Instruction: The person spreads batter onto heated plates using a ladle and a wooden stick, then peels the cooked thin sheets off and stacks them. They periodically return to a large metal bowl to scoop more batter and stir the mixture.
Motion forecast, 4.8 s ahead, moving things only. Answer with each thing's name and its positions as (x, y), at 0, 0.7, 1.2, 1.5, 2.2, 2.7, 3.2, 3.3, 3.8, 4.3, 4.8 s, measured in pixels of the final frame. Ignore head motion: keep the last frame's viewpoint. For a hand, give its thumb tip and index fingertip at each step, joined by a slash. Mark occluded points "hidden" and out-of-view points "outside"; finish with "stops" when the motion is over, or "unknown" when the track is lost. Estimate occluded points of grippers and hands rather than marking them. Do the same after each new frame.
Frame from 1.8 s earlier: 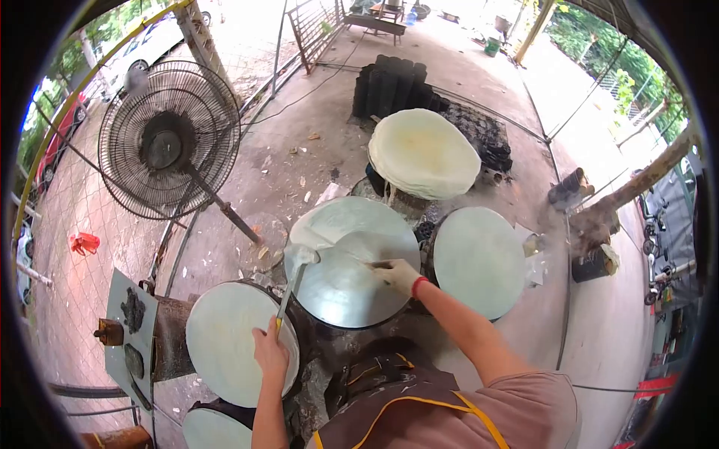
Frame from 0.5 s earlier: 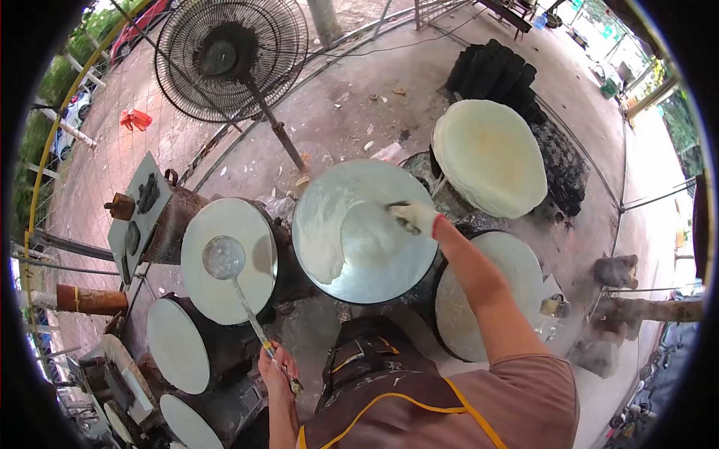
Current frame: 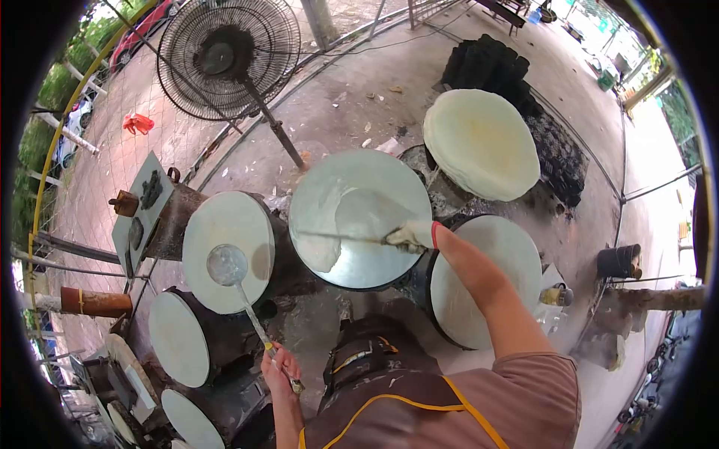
long-handled metal ladle: (247, 305) (214, 338) (203, 348) (207, 352) (274, 360) (300, 351) (278, 339) (278, 337) (281, 333) (281, 326) (301, 323)
flat wooden spreading stick: (359, 238) (305, 299) (315, 302) (326, 312) (386, 309) (418, 288) (417, 279) (391, 283) (394, 297) (398, 252) (391, 245)
left hand: (279, 349)/(277, 345) (228, 379)/(230, 375) (213, 386)/(217, 383) (215, 388)/(222, 384) (285, 402)/(290, 393) (308, 397)/(314, 387) (280, 387)/(287, 379) (277, 381)/(284, 374) (277, 373)/(284, 368) (278, 368)/(285, 360) (303, 368)/(306, 359)
right hand: (388, 240)/(388, 245) (307, 314)/(307, 312) (307, 309)/(313, 308) (324, 322)/(327, 320) (389, 329)/(391, 324) (419, 303)/(424, 294) (407, 285)/(417, 272) (387, 287)/(395, 273) (387, 307)/(393, 297) (402, 264)/(406, 259) (397, 257)/(401, 250)

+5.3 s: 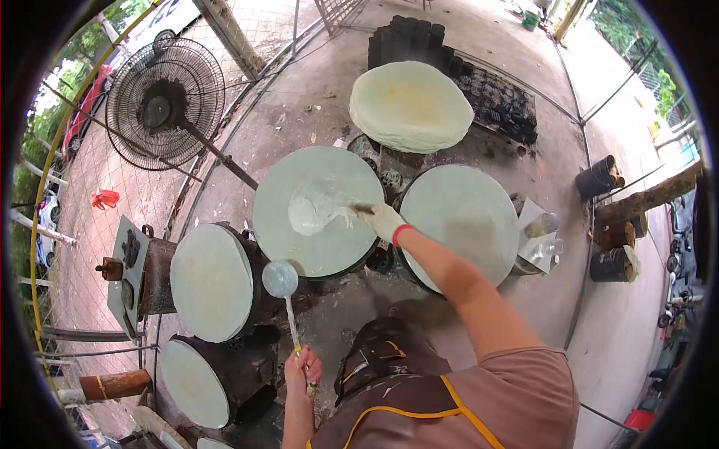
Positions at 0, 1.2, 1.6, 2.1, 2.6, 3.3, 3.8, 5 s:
long-handled metal ladle: (291, 315) (315, 275) (325, 257) (287, 312) (199, 409) outside (180, 433) (197, 371)
flat wooden spreading stick: (354, 208) (380, 263) (375, 262) (352, 281) (212, 336) (147, 360) (212, 265) (282, 36)
thin round cooked sheet: (194, 384) (194, 384) (194, 384) (194, 384) (194, 384) (182, 391) (185, 300) (273, 117)
left hand: (305, 349)/(306, 350) (335, 315)/(330, 314) (346, 293)/(337, 292) (310, 344)/(313, 340) (220, 425)/(219, 423) outside (194, 445)/outside (209, 386)/(212, 392)
right hand: (362, 224)/(356, 214) (388, 279)/(386, 270) (384, 282)/(381, 273) (369, 295)/(363, 285) (227, 355)/(227, 349) (158, 367)/(161, 357) (200, 274)/(209, 268) (286, 54)/(294, 38)

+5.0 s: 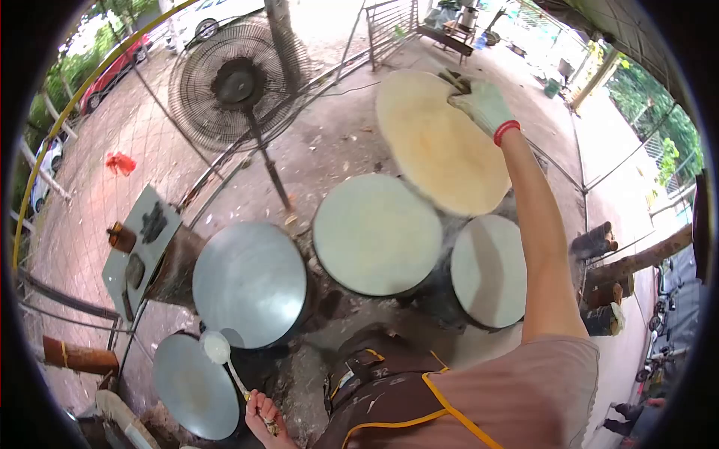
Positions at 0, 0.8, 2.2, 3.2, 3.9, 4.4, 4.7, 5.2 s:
long-handled metal ladle: (236, 377) (286, 383) outside hidden outside outside outside (265, 395)
flat wooden spreading stick: (452, 81) (398, 178) outside hidden outside outside outside (341, 345)
thin round cooked sheet: (443, 144) (464, 157) stops
left hand: (248, 395)/(253, 403) (318, 397)/(325, 405) outside unknown
right hand: (454, 97)/(457, 86) (417, 191)/(414, 183) outside unknown

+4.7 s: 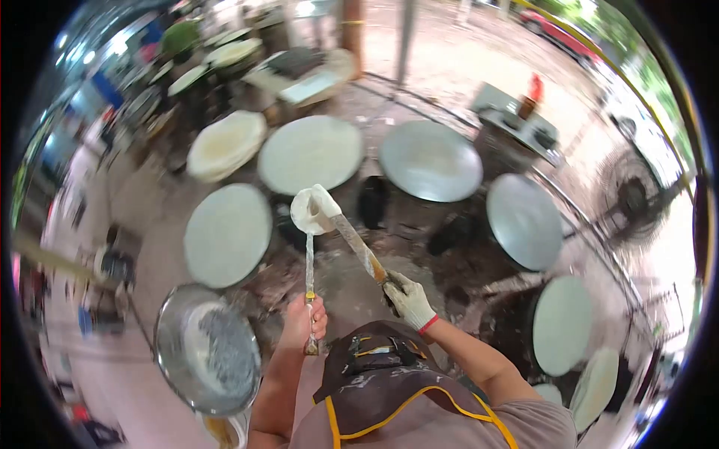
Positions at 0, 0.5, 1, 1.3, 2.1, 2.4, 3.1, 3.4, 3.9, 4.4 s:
long-handled metal ladle: (310, 260) (550, 235) (547, 232) (545, 212) (531, 184) (518, 181) (503, 162) (505, 159) (488, 175) (482, 228)
flat wooden spreading stick: (368, 258) (536, 296) (542, 278) (542, 251) (544, 247) (543, 244) (545, 228) (536, 214) (551, 215) (543, 228)
left hand: (319, 298)/(315, 305) (539, 249)/(533, 249) (531, 244)/(529, 240) (527, 214)/(528, 210) (505, 179)/(516, 176) (487, 174)/(502, 170) (486, 176)/(486, 177) (496, 182)/(495, 180) (483, 202)/(480, 199) (465, 254)/(466, 242)
right hand: (387, 287)/(384, 275) (535, 324)/(537, 312) (538, 281)/(541, 282) (535, 255)/(531, 257) (540, 246)/(539, 249) (537, 239)/(536, 241) (548, 232)/(544, 233) (542, 229)/(537, 230) (555, 221)/(549, 223) (549, 232)/(545, 231)

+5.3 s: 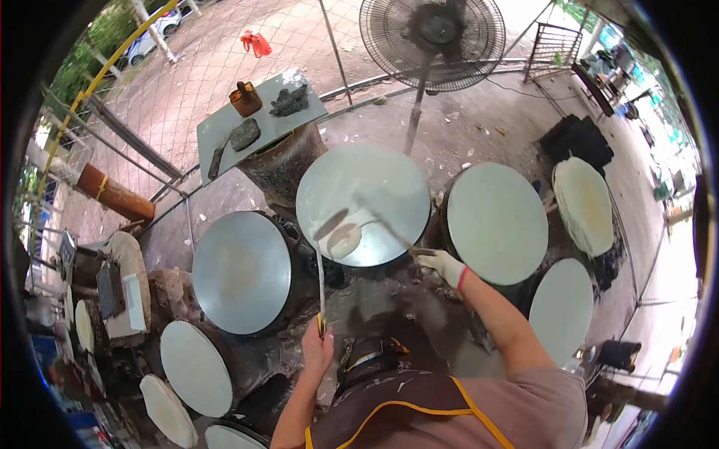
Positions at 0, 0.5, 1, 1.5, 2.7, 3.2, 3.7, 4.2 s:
long-handled metal ladle: (321, 281) (207, 324) (219, 340) (276, 341) (329, 307) (349, 304) (364, 310) (345, 268)
flat wooden spreading stick: (404, 242) (336, 286) (336, 291) (401, 277) (427, 247) (413, 216) (411, 219) (438, 246)
left hand: (329, 329)/(323, 317) (233, 366)/(233, 359) (246, 387)/(244, 377) (305, 386)/(301, 378) (338, 359)/(339, 350) (360, 351)/(359, 344) (371, 351)/(372, 347) (363, 302)/(360, 304)
right hand: (419, 256)/(414, 256) (329, 297)/(336, 294) (338, 301)/(344, 297) (400, 291)/(402, 290) (419, 253)/(417, 246) (417, 224)/(418, 220) (415, 225)/(410, 218) (441, 252)/(436, 248)

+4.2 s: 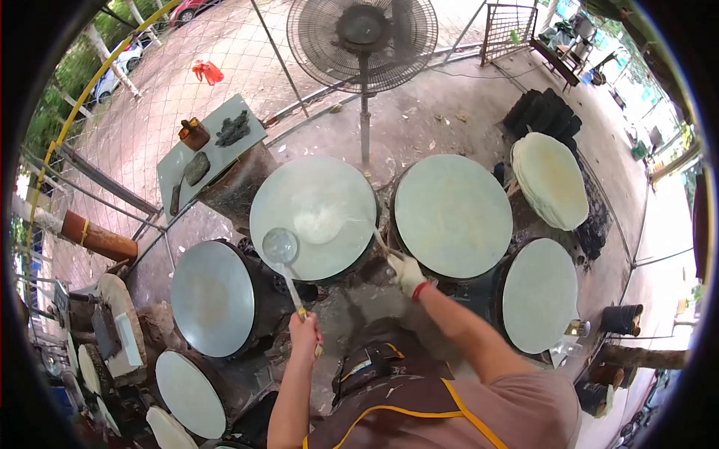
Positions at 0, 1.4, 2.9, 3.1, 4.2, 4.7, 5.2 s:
long-handled metal ladle: (291, 285) (206, 290) (174, 331) (174, 338) (185, 408) (194, 413) (207, 418)
flat wooden spreading stick: (386, 249) (248, 295) (203, 298) (197, 305) (218, 297) (221, 292) (221, 308)
left hand: (313, 315)/(310, 318) (220, 318)/(215, 314) (184, 369)/(175, 353) (188, 379)/(177, 364) (211, 412)/(209, 410) (221, 416)/(218, 414) (233, 427)/(228, 420)
right hand: (389, 255)/(385, 252) (257, 309)/(259, 296) (211, 307)/(214, 299) (208, 308)/(213, 303) (225, 285)/(231, 287) (223, 286)/(229, 287) (229, 302)/(235, 302)

